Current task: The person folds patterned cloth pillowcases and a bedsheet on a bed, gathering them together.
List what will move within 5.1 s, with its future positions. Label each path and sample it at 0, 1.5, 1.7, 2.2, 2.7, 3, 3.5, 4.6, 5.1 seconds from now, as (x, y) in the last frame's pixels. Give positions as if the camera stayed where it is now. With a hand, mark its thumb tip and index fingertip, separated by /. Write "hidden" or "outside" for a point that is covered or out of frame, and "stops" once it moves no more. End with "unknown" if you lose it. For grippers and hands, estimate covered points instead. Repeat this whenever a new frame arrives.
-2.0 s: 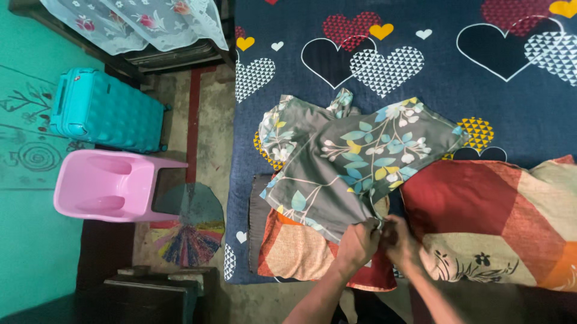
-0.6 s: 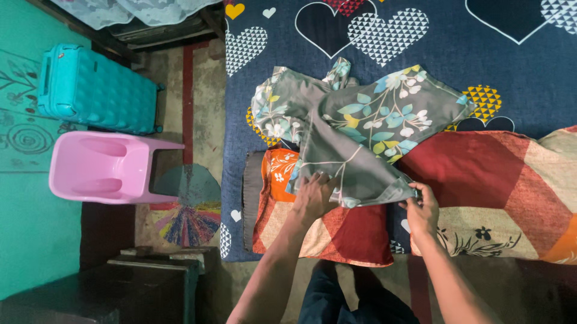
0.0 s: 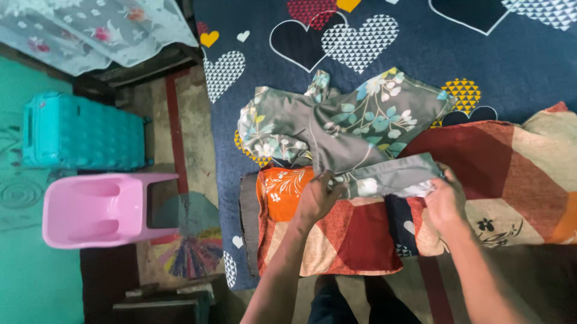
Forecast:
grey floral pillowcase: (374, 140) (489, 133) (512, 139) (455, 162) (448, 152) (444, 150) (452, 152) (456, 143) (463, 132)
left hand: (338, 183)/(333, 178) (428, 128)/(440, 113) (452, 129)/(472, 116) (370, 164)/(381, 152) (355, 151)/(359, 142) (352, 150)/(356, 143) (357, 138)/(360, 130) (347, 151)/(347, 147) (389, 149)/(387, 148)
right hand: (432, 177)/(433, 163) (570, 177)/(573, 171) outside (428, 234)/(433, 234) (418, 232)/(420, 227) (414, 232)/(416, 227) (423, 232)/(417, 228) (423, 223)/(428, 218) (443, 207)/(437, 197)

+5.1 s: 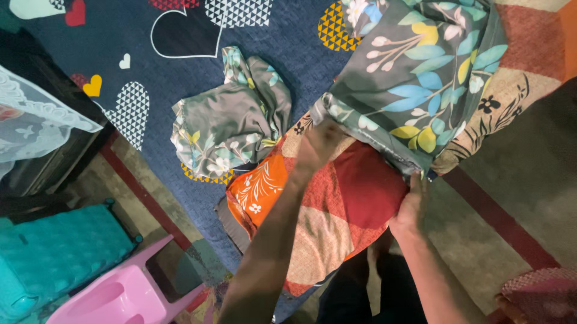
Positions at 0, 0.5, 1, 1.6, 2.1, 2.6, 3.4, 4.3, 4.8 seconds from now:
grey floral pillowcase: (415, 81) (405, 76) (391, 87) (389, 86) (386, 91) (388, 107) (398, 77) (431, 78) (419, 68)
orange and red patchwork pillow: (314, 202) (308, 185) (315, 183) (301, 169) (293, 188) (293, 188) (265, 177) (282, 178) (281, 181)
left hand: (340, 129)/(339, 128) (389, 204)/(388, 166) (378, 171)/(377, 152) (375, 161)/(376, 149) (352, 135)/(332, 126) (323, 125)/(307, 127) (313, 107)/(317, 96) (347, 129)/(348, 119) (358, 121)/(354, 118)
right hand: (418, 173)/(411, 161) (403, 178)/(399, 168) (379, 194)/(378, 190) (384, 185)/(383, 172) (361, 213)/(367, 191) (386, 221)/(393, 203) (336, 133)/(340, 94) (380, 105)/(377, 105) (364, 101)/(368, 93)

